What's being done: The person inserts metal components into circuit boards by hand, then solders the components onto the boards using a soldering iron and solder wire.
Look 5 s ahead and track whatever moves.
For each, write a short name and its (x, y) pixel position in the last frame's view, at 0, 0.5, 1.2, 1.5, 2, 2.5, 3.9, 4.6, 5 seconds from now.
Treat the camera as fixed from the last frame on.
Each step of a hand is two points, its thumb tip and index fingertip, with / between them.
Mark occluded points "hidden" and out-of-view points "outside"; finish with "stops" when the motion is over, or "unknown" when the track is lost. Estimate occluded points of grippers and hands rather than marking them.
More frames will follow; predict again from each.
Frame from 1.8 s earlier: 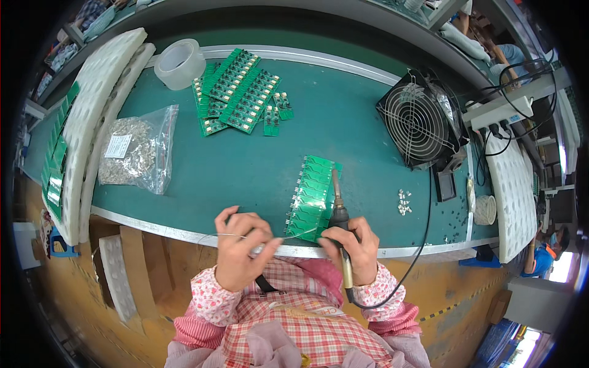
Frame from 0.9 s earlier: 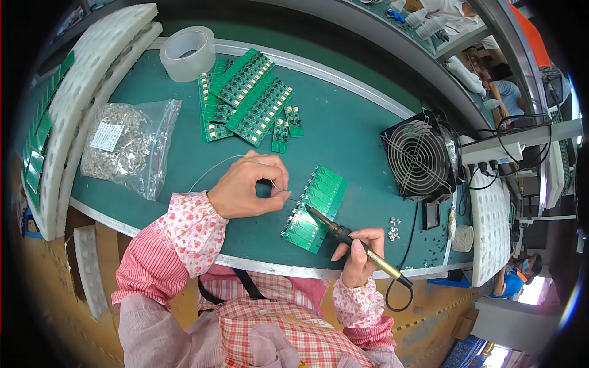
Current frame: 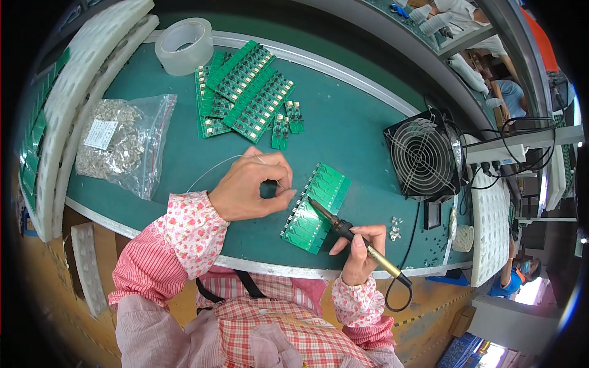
soldering iron with gold and black handle: (355, 238) (356, 238) (353, 237) (354, 237) (360, 244) (355, 243) (349, 243) (353, 251) (351, 247)
right hand: (356, 236)/(355, 230) (358, 238)/(358, 232) (355, 235)/(353, 229) (355, 236)/(353, 230) (362, 242)/(361, 235) (355, 240)/(354, 234) (345, 241)/(350, 237) (355, 248)/(356, 244) (350, 244)/(352, 240)

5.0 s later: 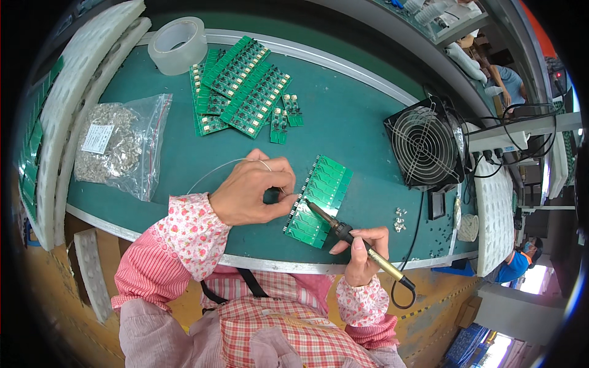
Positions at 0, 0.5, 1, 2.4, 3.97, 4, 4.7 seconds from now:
right hand: (355, 237)/(356, 233) (352, 238)/(354, 232) (356, 237)/(357, 231) (362, 250)/(361, 243) (350, 245)/(352, 239) (350, 246)/(351, 239) (361, 253)/(359, 246)

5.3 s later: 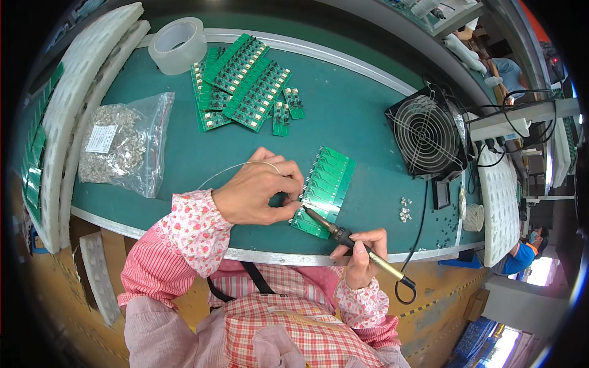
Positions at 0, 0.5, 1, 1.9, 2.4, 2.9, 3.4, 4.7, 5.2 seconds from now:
soldering iron with gold and black handle: (354, 243) (354, 245) (354, 243) (371, 242) (343, 238) (358, 247) (352, 248) (357, 249) (358, 249)
thin silver solder wire: (249, 163) (251, 162) (251, 164) (254, 169) (259, 233) (241, 168) (246, 173) (241, 169) (241, 171)
green circuit board panel: (323, 192) (323, 192) (323, 192) (332, 183) stops
left hand: (291, 207)/(284, 204) (290, 206)/(284, 203) (294, 205)/(286, 203) (305, 218)/(296, 197) (288, 246)/(277, 242) (278, 197)/(264, 201) (286, 204)/(267, 205) (285, 201)/(268, 204) unknown
right hand: (357, 242)/(356, 237) (356, 244)/(355, 239) (357, 243)/(356, 236) (379, 245)/(378, 234) (324, 251)/(328, 243) (356, 240)/(357, 237) (347, 242)/(353, 240) (356, 246)/(362, 243) (359, 244)/(359, 241)

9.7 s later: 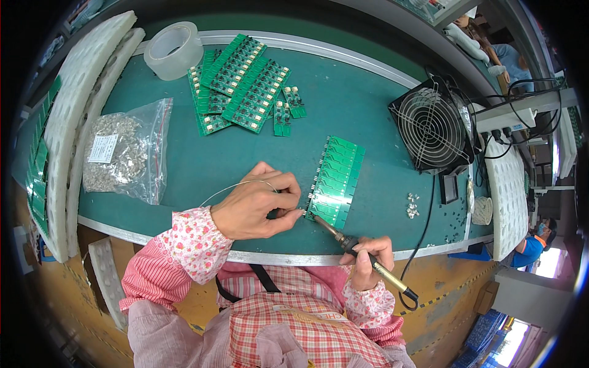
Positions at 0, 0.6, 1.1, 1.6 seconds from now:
soldering iron with gold and black handle: (361, 253) (360, 256) (360, 259) (352, 265)
right hand: (362, 249)/(362, 245) (355, 253)/(359, 249) (360, 256)/(360, 251) (348, 262)/(354, 256)

